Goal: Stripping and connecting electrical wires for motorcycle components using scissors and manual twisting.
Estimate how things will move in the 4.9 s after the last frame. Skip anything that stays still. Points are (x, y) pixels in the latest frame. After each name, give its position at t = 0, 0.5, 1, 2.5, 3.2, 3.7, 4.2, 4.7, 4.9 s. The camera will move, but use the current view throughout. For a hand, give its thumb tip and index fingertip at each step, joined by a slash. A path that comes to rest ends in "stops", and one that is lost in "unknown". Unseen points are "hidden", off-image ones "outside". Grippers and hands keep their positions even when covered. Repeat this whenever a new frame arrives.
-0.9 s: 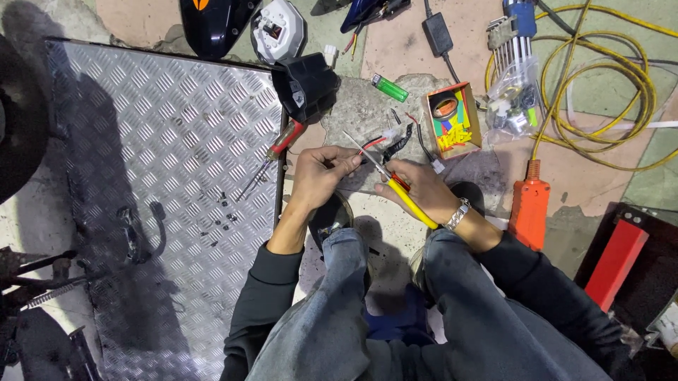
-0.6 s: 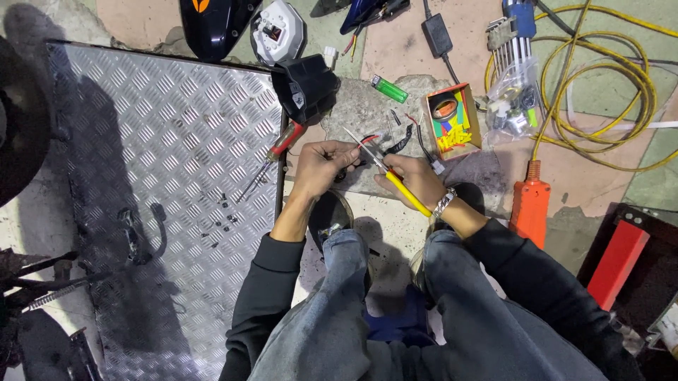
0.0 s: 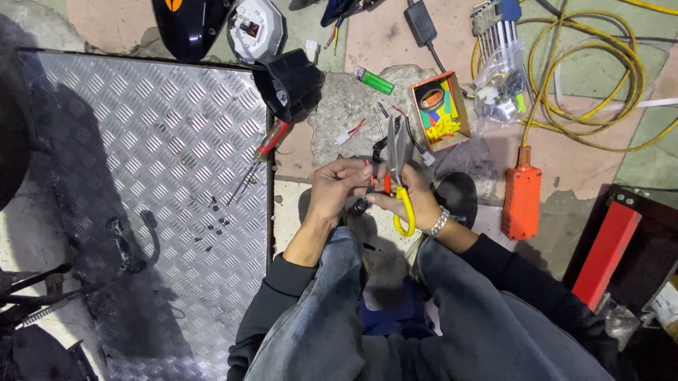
scissors with yellow and red handles: (396, 176) (409, 173) (414, 173) (396, 180) (398, 181) (398, 194) (416, 170) stops
small black component with red and black wires: (363, 198) (378, 206) (366, 182) (344, 183) (343, 186) (359, 216) (365, 214) (389, 186) (370, 173)
left hand: (370, 170)/(365, 166) (373, 168)/(372, 163) (368, 167)/(371, 160) (365, 169)/(363, 177) (360, 179)/(365, 176) (360, 178)/(369, 186) (357, 172)/(368, 180) (384, 183)/(388, 182) (371, 174)/(374, 170)
right hand: (373, 199)/(384, 177) (382, 193)/(393, 173) (391, 189)/(400, 167) (398, 187)/(395, 165) (394, 188)/(396, 167) (388, 203)/(391, 183) (399, 195)/(389, 171) (396, 175)/(403, 157) (399, 183)/(403, 158)

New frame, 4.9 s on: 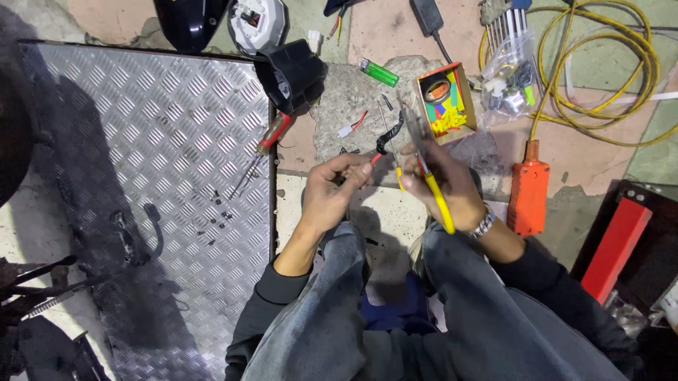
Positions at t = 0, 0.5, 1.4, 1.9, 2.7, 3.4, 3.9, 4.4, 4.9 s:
scissors with yellow and red handles: (423, 165) (402, 181) (408, 177) (407, 161) (415, 158) (435, 157) (412, 171) (399, 178) (400, 179)
small black component with red and black wires: (370, 166) (368, 157) (349, 175) (353, 149) (359, 141) (387, 190) (370, 181) (375, 156) (376, 158)
left hand: (371, 167)/(374, 163) (364, 165)/(365, 161) (348, 155)/(350, 157) (361, 153)/(334, 130) (380, 170)/(378, 169) (393, 178)/(389, 171) (369, 157)/(373, 154) (367, 161)/(369, 172) (369, 170)/(371, 167)
right hand: (400, 177)/(404, 151) (393, 196)/(399, 167) (404, 185)/(410, 162) (414, 174)/(409, 145) (400, 171)/(414, 152) (403, 170)/(418, 147) (399, 187)/(403, 164) (381, 199)/(394, 163) (389, 200)/(397, 167)

